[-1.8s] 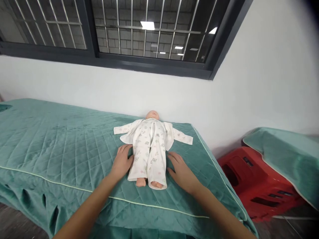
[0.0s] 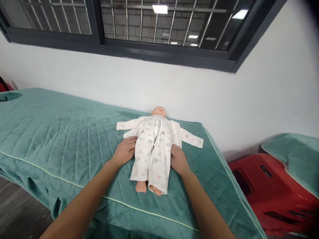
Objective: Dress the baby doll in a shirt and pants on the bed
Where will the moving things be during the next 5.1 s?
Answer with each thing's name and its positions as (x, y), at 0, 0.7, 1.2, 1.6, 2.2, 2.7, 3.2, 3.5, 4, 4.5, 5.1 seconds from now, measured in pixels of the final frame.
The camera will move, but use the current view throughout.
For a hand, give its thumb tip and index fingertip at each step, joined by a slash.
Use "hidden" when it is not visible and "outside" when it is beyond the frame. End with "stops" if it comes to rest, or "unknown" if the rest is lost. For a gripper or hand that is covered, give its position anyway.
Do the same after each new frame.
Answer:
white printed baby shirt: (159, 127) (158, 128) (157, 129) (157, 128) (156, 129) (155, 128) (155, 129) (154, 128) (153, 128) (154, 128) (154, 124)
left hand: (135, 146)/(143, 146) (126, 145)/(132, 147) (127, 144)/(131, 147) (132, 137)/(125, 134) (121, 133)/(121, 134) (123, 134)/(121, 134) (122, 137)/(122, 133) (122, 138)/(123, 134) (122, 137)/(124, 133) (129, 133)/(125, 129) (132, 116)/(133, 123)
right hand: (169, 154)/(163, 155) (185, 158)/(180, 157) (173, 155)/(173, 152) (192, 152)/(193, 152) (194, 153)/(197, 150) (187, 149)/(185, 146) (171, 138)/(168, 129) (166, 148)/(164, 139) (168, 149)/(163, 147) (167, 119)/(167, 120) (160, 118)/(164, 119)

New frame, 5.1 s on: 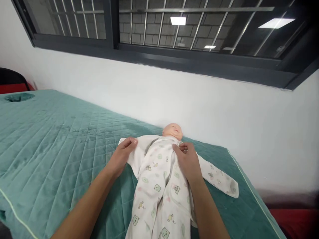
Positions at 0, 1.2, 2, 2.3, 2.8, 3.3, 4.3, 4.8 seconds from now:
white printed baby shirt: (166, 155) (170, 164) (170, 167) stops
left hand: (137, 140)/(138, 148) (170, 132)/(172, 131) (170, 137)/(171, 139) (171, 134)/(173, 135) (172, 136)/(173, 137) (175, 137)/(175, 137) (170, 136)/(174, 136) (167, 141)/(176, 138)
right hand: (175, 144)/(180, 146) (183, 146)/(181, 145) (182, 142)/(181, 142) (178, 140)/(177, 138) (177, 139)/(174, 137) (175, 142)/(174, 138) (176, 141)/(175, 138) (179, 144)/(174, 140)

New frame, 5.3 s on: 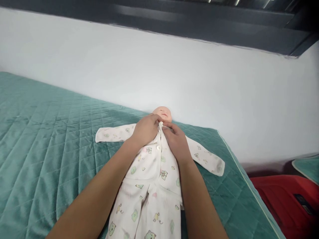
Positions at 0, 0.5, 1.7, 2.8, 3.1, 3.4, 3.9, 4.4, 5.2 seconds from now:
left hand: (156, 122)/(163, 122) (156, 118)/(161, 118) (157, 133)/(160, 133) (161, 133)/(159, 139) (157, 136)/(159, 136) (159, 133)/(159, 137) (157, 136)/(158, 130) (158, 136)/(156, 128) (159, 134)/(159, 138)
right hand: (165, 127)/(162, 124) (172, 124)/(170, 126) (163, 137)/(162, 134) (160, 141)/(158, 133) (159, 141)/(159, 132) (160, 139)/(161, 130) (162, 137)/(163, 134) stops

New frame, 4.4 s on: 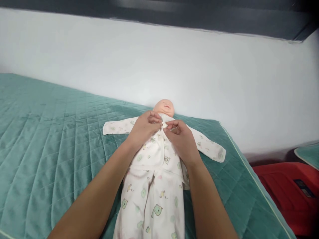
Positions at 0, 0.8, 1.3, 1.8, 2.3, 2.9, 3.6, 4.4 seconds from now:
left hand: (162, 126)/(160, 119) (164, 124)/(164, 127) (161, 122)/(167, 123) (159, 122)/(162, 121) (161, 141)/(161, 142) (160, 137)/(158, 138) (164, 140)/(162, 138) (163, 143)/(160, 140)
right hand: (165, 129)/(167, 125) (165, 127)/(167, 126) (168, 126)/(168, 127) (167, 128)/(169, 134) (162, 145)/(167, 146) (162, 141)/(164, 145) (166, 139)/(165, 138) (163, 143)/(163, 140)

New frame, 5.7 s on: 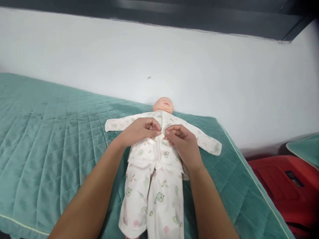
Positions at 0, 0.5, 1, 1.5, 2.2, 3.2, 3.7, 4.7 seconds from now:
left hand: (161, 133)/(160, 132) (162, 128)/(163, 130) (161, 123)/(167, 119) (151, 118)/(155, 114) (116, 131)/(111, 119) (126, 161)/(133, 146) (124, 160)/(133, 147) (128, 158)/(129, 160)
right hand: (167, 131)/(167, 131) (167, 130)/(167, 131) (172, 129)/(171, 124) (169, 128)/(167, 121) (211, 155)/(218, 145) (185, 173)/(182, 162) (174, 155)/(169, 154) (180, 207)/(179, 191)

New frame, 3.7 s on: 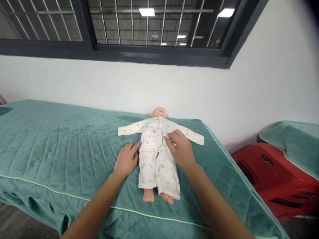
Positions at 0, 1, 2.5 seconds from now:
left hand: (136, 151)/(141, 142) (139, 150)/(139, 152) (149, 200)/(154, 186)
right hand: (167, 137)/(165, 139) (176, 170)/(175, 162) (181, 198)/(179, 181)

